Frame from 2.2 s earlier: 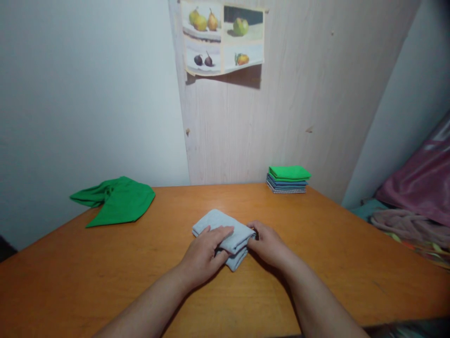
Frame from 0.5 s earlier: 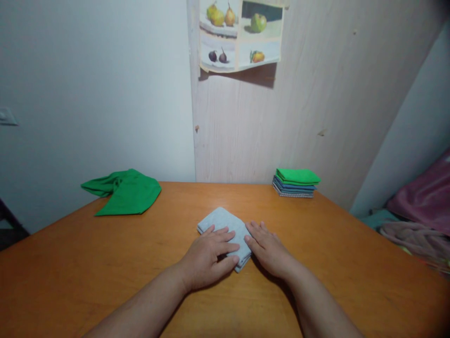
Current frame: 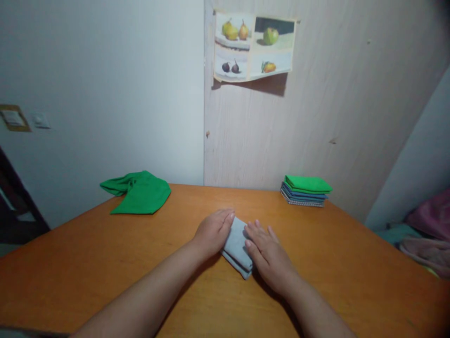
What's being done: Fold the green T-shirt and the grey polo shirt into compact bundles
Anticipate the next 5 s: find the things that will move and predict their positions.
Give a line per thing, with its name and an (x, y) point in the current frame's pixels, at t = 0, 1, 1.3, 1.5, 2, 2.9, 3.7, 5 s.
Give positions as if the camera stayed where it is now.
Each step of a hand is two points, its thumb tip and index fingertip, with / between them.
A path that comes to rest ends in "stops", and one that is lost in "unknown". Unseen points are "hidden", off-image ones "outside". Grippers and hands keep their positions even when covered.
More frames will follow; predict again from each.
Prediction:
folded grey polo shirt: (236, 244) (236, 244) (236, 244) (236, 244) (236, 244) (236, 244) (236, 243) (236, 235)
left hand: (235, 218)/(239, 216) (240, 230)/(239, 223) (234, 221)/(235, 215) (222, 206)/(226, 206) (206, 199)/(216, 205) (240, 279)/(255, 248) (235, 278)/(255, 248) (245, 225)/(249, 211)
right hand: (247, 245)/(242, 229) (236, 260)/(237, 235) (231, 240)/(234, 225) (223, 244)/(233, 225) (225, 248)/(232, 228) (273, 261)/(261, 235) unknown

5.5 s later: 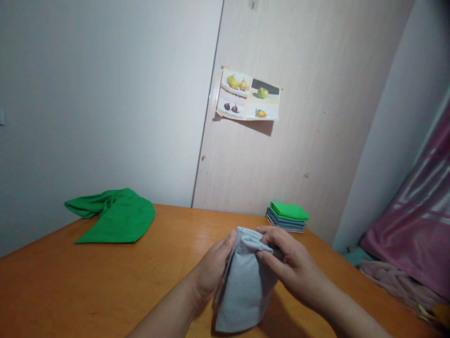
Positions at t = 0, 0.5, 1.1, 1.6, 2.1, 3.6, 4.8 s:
folded grey polo shirt: (245, 280) (244, 280) (245, 276) (242, 275) (241, 271) (239, 270) (245, 249)
left hand: (239, 233)/(257, 238) (247, 244)/(260, 245) (251, 252)/(255, 243) (245, 244)/(250, 236) (244, 243)/(249, 233) (237, 235)/(242, 229) (223, 238)/(223, 235)
right hand: (261, 255)/(264, 253) (260, 253)/(262, 253) (265, 260)/(264, 254) (268, 254)/(265, 248) (272, 256)/(273, 242) (270, 248)/(265, 243) (270, 241)/(258, 239)

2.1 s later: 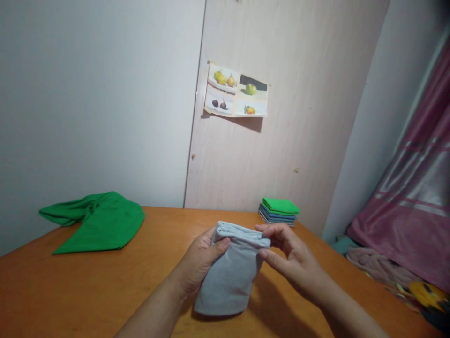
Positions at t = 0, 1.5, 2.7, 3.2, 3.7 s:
folded grey polo shirt: (231, 269) (230, 269) (236, 247) (238, 250) (236, 241)
left hand: (232, 242)/(238, 231) (226, 234)/(232, 227) (214, 238)/(214, 234) (218, 236)/(221, 239) (219, 235)/(223, 233)
right hand: (261, 253)/(262, 238) (259, 245)/(255, 240) (260, 238)/(249, 236) (257, 249)/(256, 242) (251, 246)/(242, 242)

